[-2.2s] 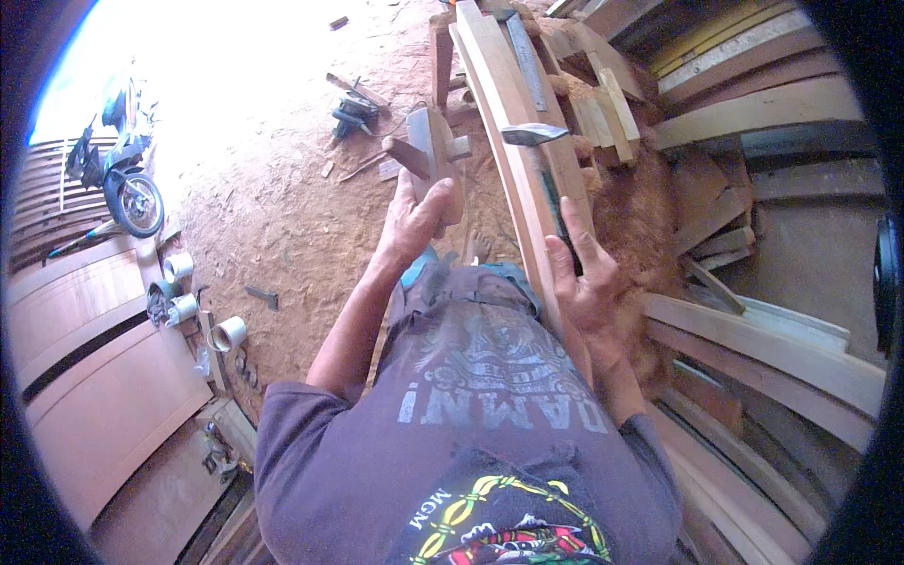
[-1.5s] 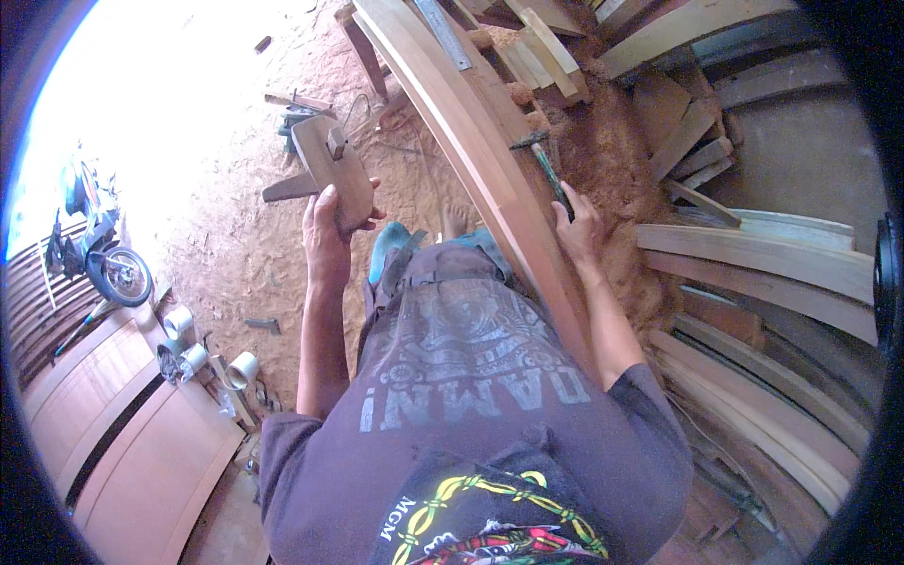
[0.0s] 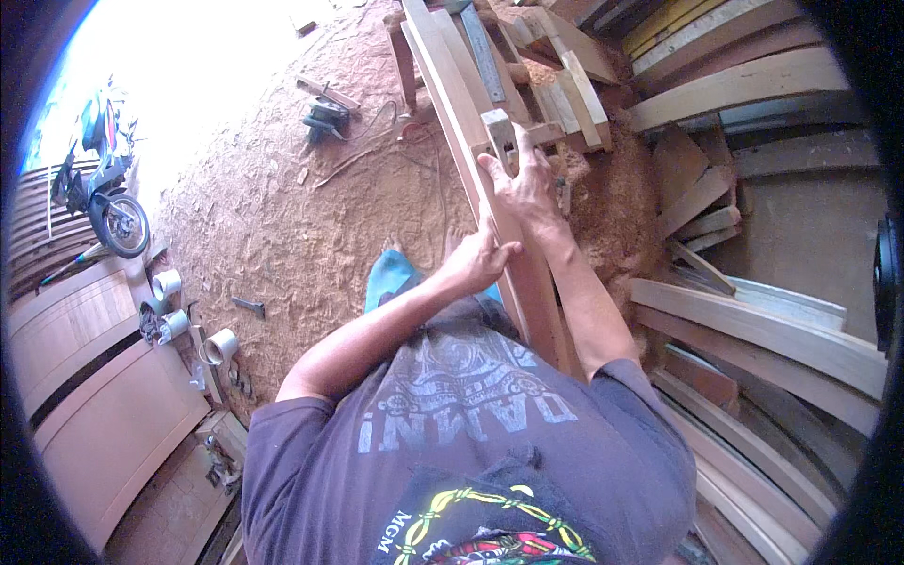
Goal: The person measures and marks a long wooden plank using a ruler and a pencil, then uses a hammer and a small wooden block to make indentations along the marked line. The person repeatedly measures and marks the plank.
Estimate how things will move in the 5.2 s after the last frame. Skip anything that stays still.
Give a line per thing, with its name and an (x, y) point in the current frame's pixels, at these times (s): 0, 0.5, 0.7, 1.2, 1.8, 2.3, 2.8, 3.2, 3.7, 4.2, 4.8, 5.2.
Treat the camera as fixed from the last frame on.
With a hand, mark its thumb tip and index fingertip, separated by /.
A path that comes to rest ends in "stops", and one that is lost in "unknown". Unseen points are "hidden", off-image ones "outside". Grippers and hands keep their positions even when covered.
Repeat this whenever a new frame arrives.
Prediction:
wooden hand plane: (504, 144) (495, 131) (530, 160) (583, 220) (637, 306) (599, 360) (518, 255) (452, 182) (452, 187) (455, 190) (391, 280) (510, 382)
left hand: (515, 244)/(480, 199) (512, 245)/(481, 196) (511, 243)/(477, 192) (479, 152)/(461, 137) (357, 181)/(354, 173) (429, 91)/(453, 53) (430, 97)/(465, 100) (429, 101)/(470, 114) (422, 111)/(462, 123) (422, 109)/(463, 126) (426, 103)/(472, 116) (435, 115)/(491, 106)
right hand: (474, 144)/(507, 107) (475, 152)/(507, 121) (513, 174)/(539, 152) (592, 221)/(606, 204) (664, 343)/(671, 292) (613, 396)/(631, 375) (462, 345)/(474, 376) (471, 163)/(457, 223) (469, 170)/(468, 224) (467, 162)/(460, 215) (405, 282)/(414, 311) (511, 404)/(523, 411)

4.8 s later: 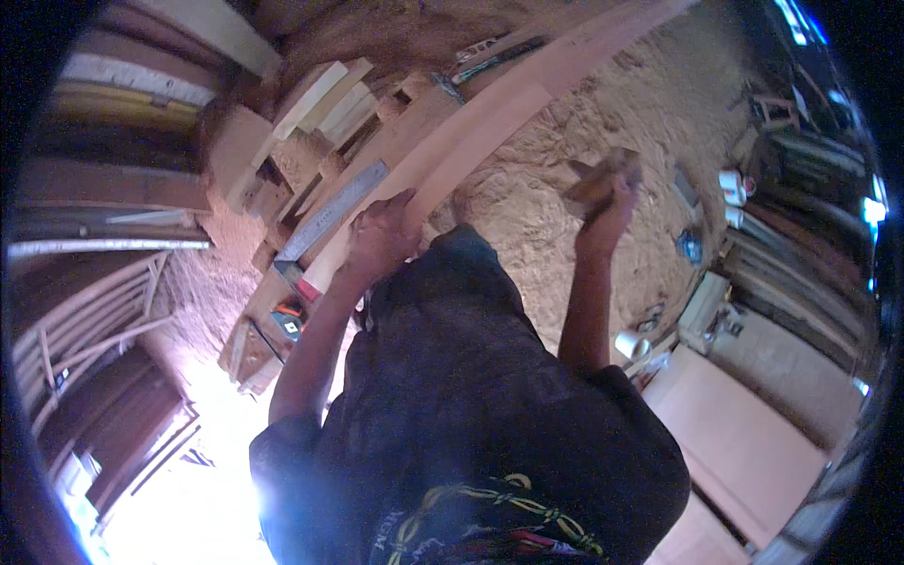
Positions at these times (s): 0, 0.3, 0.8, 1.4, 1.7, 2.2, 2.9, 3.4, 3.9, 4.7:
wooden hand plane: (605, 184) (640, 71) outside (575, 231) (579, 216) (583, 200) (573, 208) (561, 208) (559, 191) (548, 161)
green-handled hammer: (489, 65) (489, 65) (489, 65) (489, 65) (489, 65) (481, 67) (471, 30) (552, 49) (555, 34) (630, 105)
left hand: (416, 229)/(407, 181) (431, 212)/(405, 164) (576, 179)/(552, 165) (604, 210)/(568, 205) (587, 205)/(568, 201) (587, 194)/(569, 191) (578, 203)/(560, 192) (569, 198)/(549, 197) (573, 163)/(547, 224) (568, 153)/(531, 184)
right hand: (610, 170)/(615, 158) (663, 69)/(653, 56) (591, 1)/(556, 12) (570, 162)/(544, 163) (493, 50)/(477, 44) (498, 63)/(476, 58) (478, 38)/(461, 40) (548, 61)/(535, 59) (547, 43)/(530, 48) (599, 90)/(586, 103)

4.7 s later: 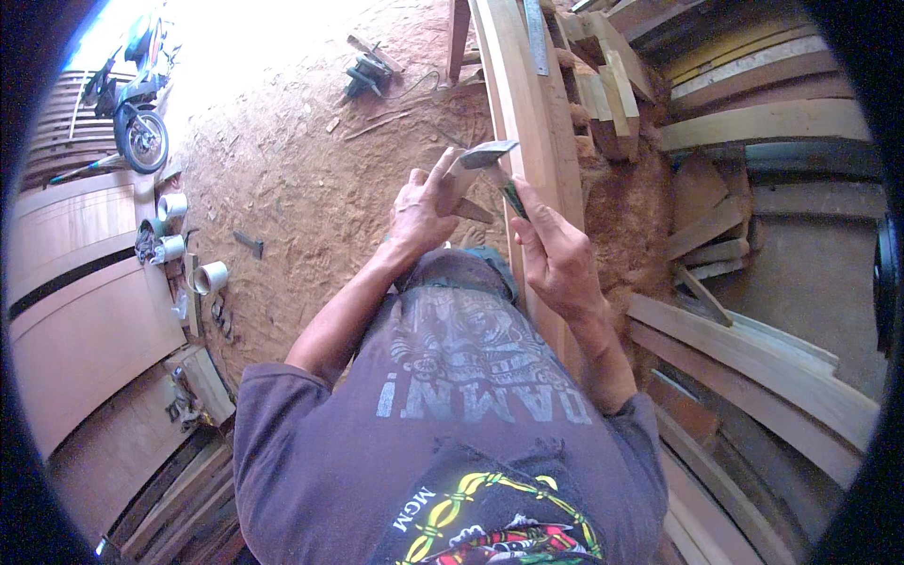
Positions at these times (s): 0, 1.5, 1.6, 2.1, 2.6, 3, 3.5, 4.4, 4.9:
wooden hand plane: (455, 186) (423, 190) (410, 190) (408, 195) (412, 191) (431, 171) (514, 196) (549, 151) (548, 165)
green-handled hammer: (510, 194) (511, 189) (506, 198) (489, 214) (576, 242) (571, 246) (578, 269) stops
left hand: (447, 218)/(448, 150) (430, 201)/(436, 190) (413, 190)/(430, 192) (405, 196)/(427, 196) (395, 189)/(435, 182) (401, 172)/(442, 168) (509, 227)/(518, 204) (534, 228)/(509, 178) (528, 231)/(505, 182)
right hand: (521, 222)/(521, 176) (513, 219)/(519, 172) (510, 224)/(513, 179) (501, 237)/(500, 191) (569, 256)/(582, 239) (560, 261)/(577, 244) (579, 244)/(591, 216) (528, 164)/(563, 132) (526, 165)/(564, 134)

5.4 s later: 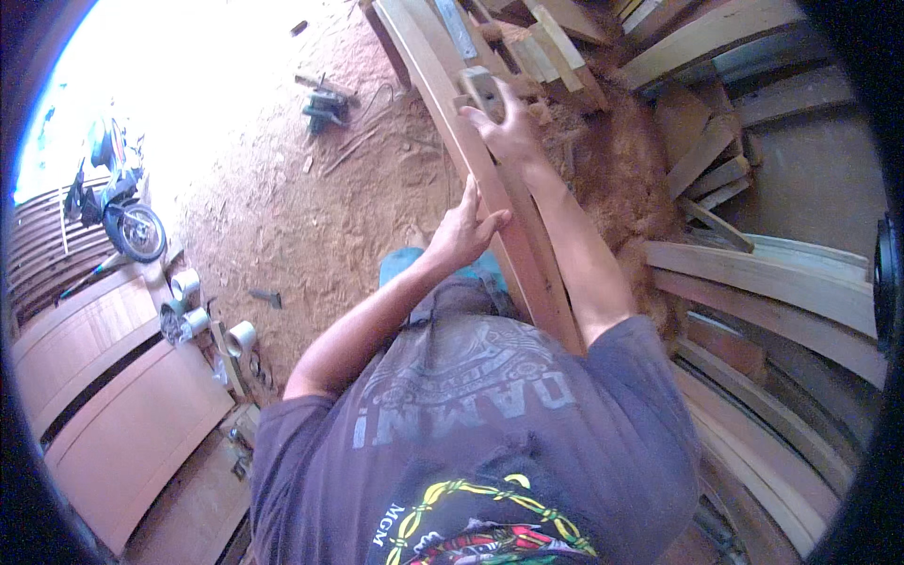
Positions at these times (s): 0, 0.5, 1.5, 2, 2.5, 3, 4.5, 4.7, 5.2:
wooden hand plane: (483, 95) (595, 202) (479, 303) (463, 190) (451, 162) (460, 167) (328, 3) (328, 34) (307, 135)
metal try square ruler: (455, 24) (455, 24) (455, 24) (455, 24) (455, 24) (455, 24) (455, 24) (455, 24) outside
left hand: (506, 216)/(464, 174) (499, 199)/(471, 163) (421, 92)/(451, 89) (426, 90)/(465, 97) (429, 85)/(464, 96) (427, 84)/(466, 94) outside (290, 16)/(311, 23) (270, 115)/(283, 118)
right hand: (471, 109)/(499, 82) (613, 201)/(617, 193) (488, 300)/(503, 345) (476, 158)/(469, 226) (463, 136)/(456, 199) (473, 137)/(472, 205) (330, 18)/outside outside (475, 18)/(489, 16)

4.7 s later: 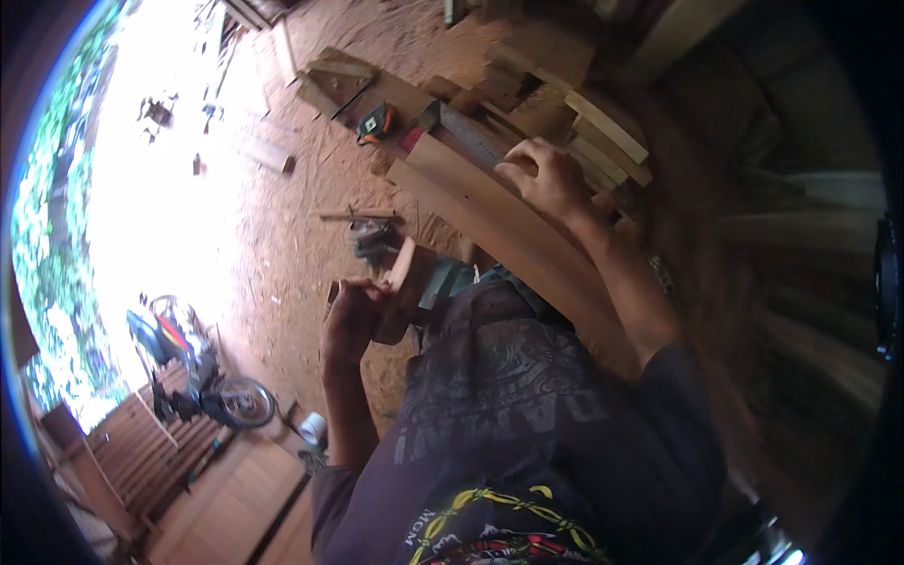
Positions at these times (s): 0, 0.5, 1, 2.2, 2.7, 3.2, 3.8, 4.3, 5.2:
wooden hand plane: (401, 290) (427, 359) (428, 351) hidden (541, 429) (506, 450) (534, 435) stops
metal try square ruler: (470, 138) (468, 118) (586, 116) (658, 447) (583, 440) (550, 421) (560, 380) stops
left hand: (343, 285)/(373, 284) (380, 356)/(395, 353) (389, 329)/(405, 330) (580, 356)/(589, 322) (549, 399)/(557, 399) (494, 429)/(502, 414) (503, 418)/(509, 406) stops
right hand: (492, 185)/(502, 165) (500, 142)/(508, 127) (593, 201)/(601, 189) (638, 473)/(654, 468) (602, 466)/(613, 460) (608, 427)/(612, 411) (620, 351)/(614, 354) (610, 348)/(609, 351) (609, 345)/(609, 350)

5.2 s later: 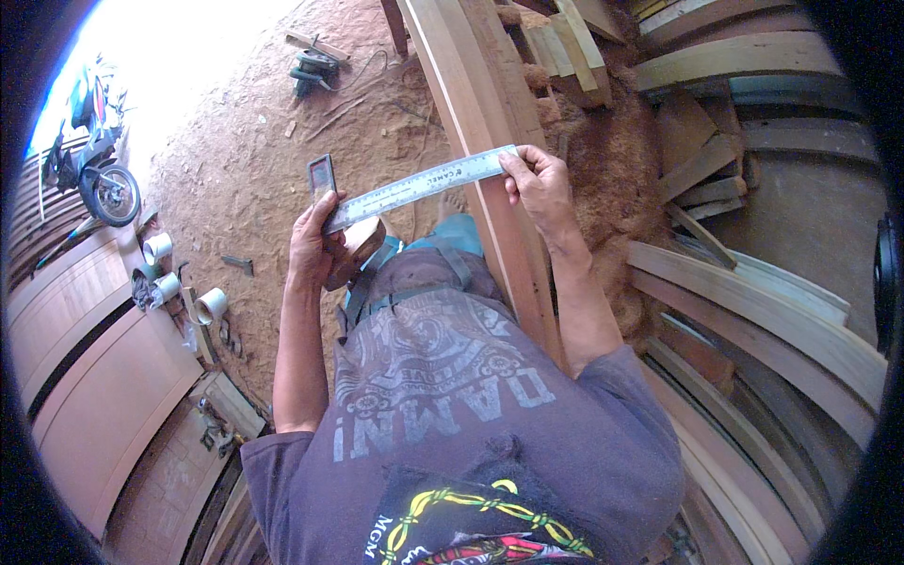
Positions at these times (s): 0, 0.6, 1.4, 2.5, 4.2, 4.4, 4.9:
metal try square ruler: (418, 186) (422, 180) (424, 178) (425, 165) (424, 163) (424, 163) (414, 218)
left hand: (328, 196)/(342, 198) (329, 191)/(344, 194) (330, 187)/(346, 192) (333, 177)/(347, 185) (333, 174)/(344, 182) (332, 174)/(343, 183) (322, 204)/(338, 206)
right hand: (502, 152)/(498, 165) (505, 147)/(502, 160) (507, 143)/(504, 153) (509, 131)/(509, 143) (509, 131)/(510, 142) (508, 130)/(509, 141) (488, 235)/(491, 186)

